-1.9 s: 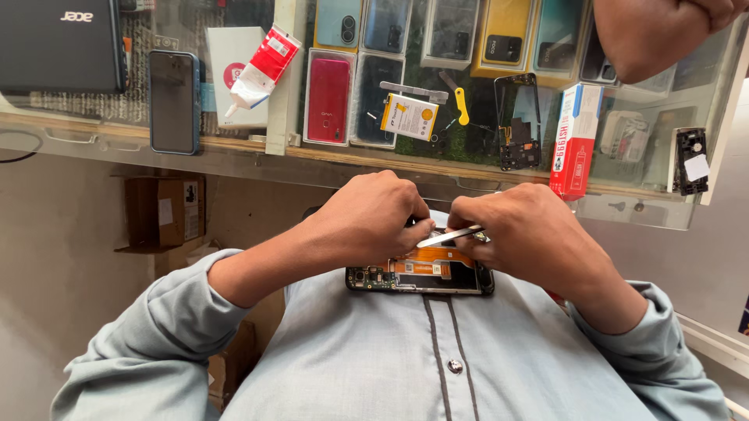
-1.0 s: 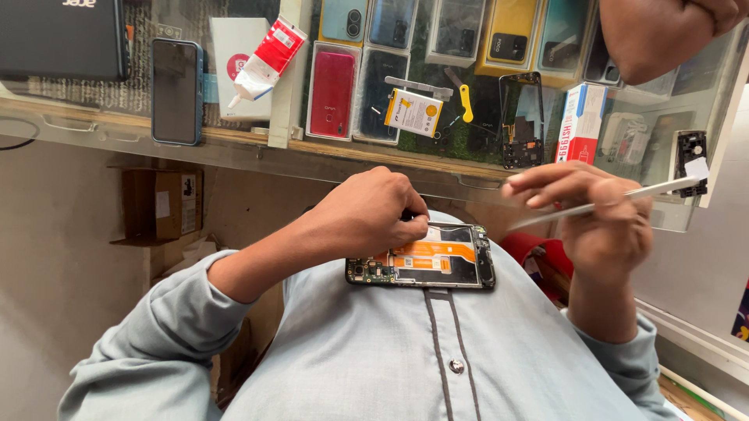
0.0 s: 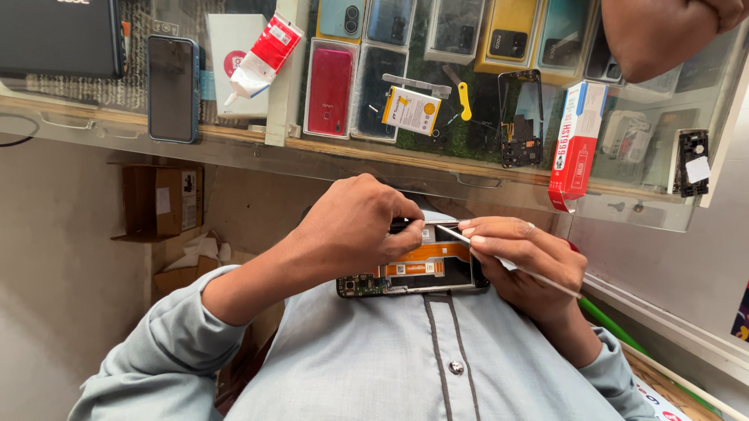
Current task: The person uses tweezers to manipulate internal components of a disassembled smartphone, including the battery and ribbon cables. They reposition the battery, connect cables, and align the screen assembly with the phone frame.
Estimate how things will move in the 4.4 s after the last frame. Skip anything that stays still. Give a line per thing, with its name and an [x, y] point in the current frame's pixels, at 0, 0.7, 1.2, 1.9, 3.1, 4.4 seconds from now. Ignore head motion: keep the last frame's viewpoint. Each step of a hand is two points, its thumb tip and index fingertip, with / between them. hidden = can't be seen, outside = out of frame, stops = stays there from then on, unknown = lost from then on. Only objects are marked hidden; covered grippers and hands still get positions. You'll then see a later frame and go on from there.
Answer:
metal tweezers: [509, 262] [538, 244] [554, 241] [558, 254] [545, 274] [534, 261]
left hand: [419, 225]/[418, 221] [424, 227]/[420, 225] [423, 229]/[418, 228] [430, 231]/[405, 229] [435, 231]/[402, 238] [427, 244]/[399, 244]
right hand: [468, 243]/[475, 237] [493, 232]/[500, 227] [510, 226]/[514, 225] [508, 241]/[516, 232] [500, 254]/[510, 245] [484, 245]/[495, 237]

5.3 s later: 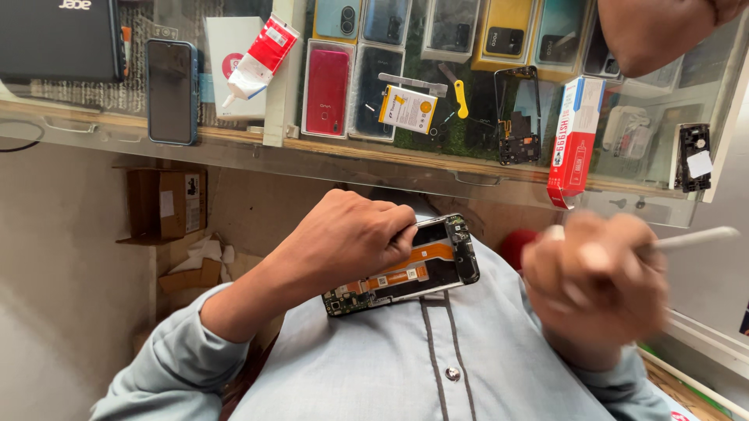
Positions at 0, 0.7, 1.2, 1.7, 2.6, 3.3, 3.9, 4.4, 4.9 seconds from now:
disassembled smartphone: [400, 267] [398, 256] [383, 248] [370, 243] [365, 241] [386, 242] [391, 245] [391, 248] [394, 193]
metal tweezers: [655, 246] hidden hidden hidden hidden [464, 138] stops
white and yellow phone battery: [407, 109] [407, 109] [407, 109] [407, 109] [446, 92] [410, 240] [411, 244] [405, 246] [415, 201]
left hand: [409, 230]/[391, 232] [412, 226]/[402, 218] [397, 216]/[390, 209] [386, 213]/[381, 209] [319, 254]/[375, 148] [346, 225]/[415, 151] [358, 217]/[423, 152] [361, 218]/[428, 152] [349, 104]/[396, 108]
right hand: [634, 247]/[595, 254] [577, 357]/[538, 344] [483, 148]/[487, 138] [442, 137]/[456, 112] [459, 117]/[463, 63] [437, 271]/[399, 202] [430, 274]/[403, 207] [424, 287]/[401, 217] [436, 189]/[427, 188]

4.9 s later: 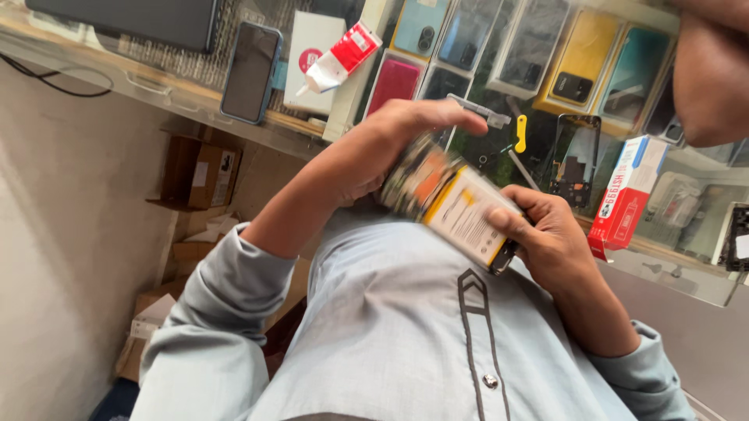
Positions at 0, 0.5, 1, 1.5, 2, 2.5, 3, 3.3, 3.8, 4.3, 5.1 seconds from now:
disassembled smartphone: [454, 205] [504, 173] [495, 206] [508, 223] [508, 227] [508, 225] [508, 225] [507, 228] [507, 226] [493, 235] [492, 242]
white and yellow phone battery: [470, 216] [497, 198] [489, 229] [496, 245] [496, 248] [496, 246] [497, 246] [496, 247] [497, 246] [486, 259] [485, 265]
left hand: [445, 114]/[477, 127] [489, 168]/[501, 157] [484, 202]/[499, 183] [492, 233]/[499, 210] [491, 238]/[500, 212] [491, 234]/[500, 209] [488, 237]/[497, 215] [488, 240]/[498, 215] [489, 234]/[495, 214] [484, 224]/[499, 190] [506, 240]/[512, 221]
right hand: [492, 210]/[480, 207] [496, 216]/[497, 192] [499, 233]/[495, 218] [525, 220]/[530, 194] [529, 229]/[532, 204] [534, 226]/[534, 198] [531, 232]/[528, 202] [524, 232]/[528, 209] [527, 230]/[532, 202] [518, 252]/[520, 230] [511, 261]/[519, 241]

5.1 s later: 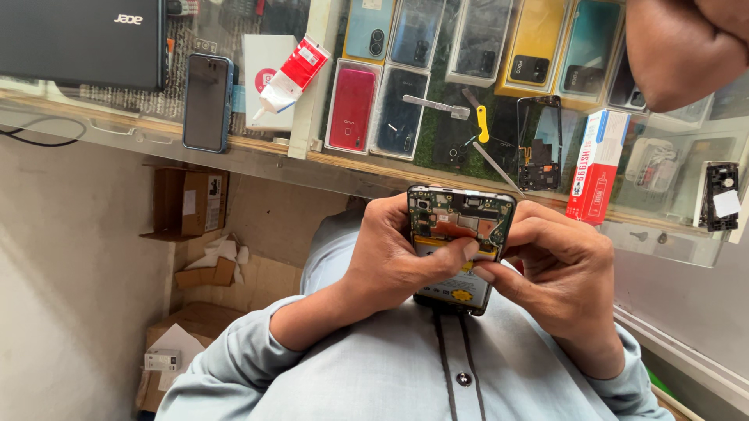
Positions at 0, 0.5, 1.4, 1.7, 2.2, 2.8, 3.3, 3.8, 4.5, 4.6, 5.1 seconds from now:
disassembled smartphone: [456, 250] [452, 246] [444, 232] [442, 239] [445, 244] [437, 245] [437, 247] [437, 238] [442, 234] [441, 237] [418, 222]
white and yellow phone battery: [453, 274] [449, 270] [444, 254] [440, 260] [440, 266] [435, 266] [435, 268] [435, 260] [444, 255] [443, 258] hidden
left hand: [469, 248]/[474, 227] [467, 233]/[467, 214] [452, 218]/[457, 202] [445, 214]/[455, 203] [460, 218]/[462, 212] [428, 199]/[427, 191] [421, 200]/[432, 178] [423, 204]/[432, 187] [407, 203]/[487, 167] [407, 214]/[460, 183] [420, 188]/[419, 157]
right hand: [478, 267]/[483, 246] [474, 260]/[479, 238] [460, 247]/[470, 219] [462, 226]/[468, 209] [455, 186]/[461, 187] [458, 211]/[452, 197] [458, 214]/[450, 197] [459, 231]/[448, 208] [465, 226]/[447, 204] [462, 227]/[446, 207] [453, 221]/[455, 206]

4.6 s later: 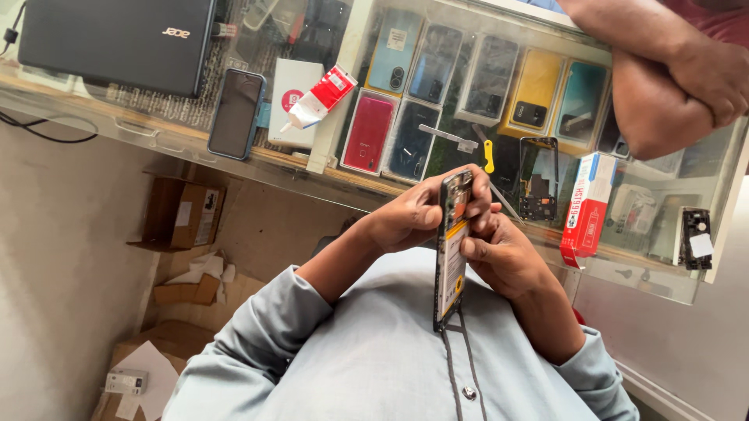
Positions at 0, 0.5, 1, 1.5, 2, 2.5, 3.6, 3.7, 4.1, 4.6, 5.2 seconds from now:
disassembled smartphone: [452, 248] [435, 231] [438, 228] stops
left hand: [433, 216]/[475, 198] [440, 199]/[439, 174] [455, 201]/[440, 172] [462, 203]/[445, 178] [463, 203]/[448, 178] [465, 201]/[450, 176] [464, 201]/[448, 179] [465, 201]/[447, 180] [465, 200]/[447, 180] [466, 199]/[450, 178] [466, 200]/[453, 175]
right hand: [469, 243]/[454, 225] [464, 234]/[465, 223] [460, 226]/[456, 231] [463, 227]/[463, 236] stops

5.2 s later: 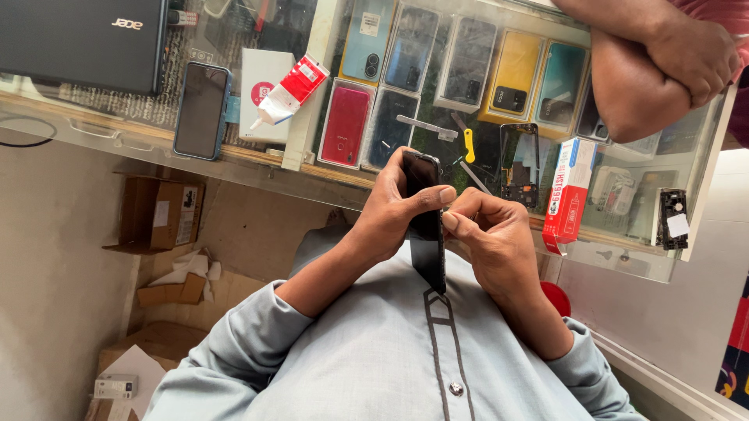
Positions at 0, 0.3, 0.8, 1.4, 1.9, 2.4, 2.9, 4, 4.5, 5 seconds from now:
disassembled smartphone: [425, 222] [425, 222] [419, 211] [426, 177] [414, 187] [413, 207] [408, 212] [399, 214] [391, 191] [359, 196]
white and yellow phone battery: hidden hidden hidden hidden [429, 204] [422, 227] [415, 232] [405, 231] [397, 204] [358, 208]
left hand: [448, 193]/[433, 167] [448, 192]/[432, 168] [440, 174]/[418, 159] [423, 162]/[412, 110] [405, 159]/[423, 134] [412, 183]/[438, 154] [407, 191]/[430, 163] [396, 189]/[417, 166] [393, 164]/[399, 152] [375, 179]/[366, 161]
right hand: [448, 217]/[450, 227] [448, 217]/[450, 227] [460, 218]/[447, 209] [439, 237]/[444, 199] [419, 246]/[461, 199] [443, 239]/[453, 234] [433, 246]/[442, 241] [521, 208]/[530, 193] [511, 208]/[550, 200] [489, 213]/[497, 203]

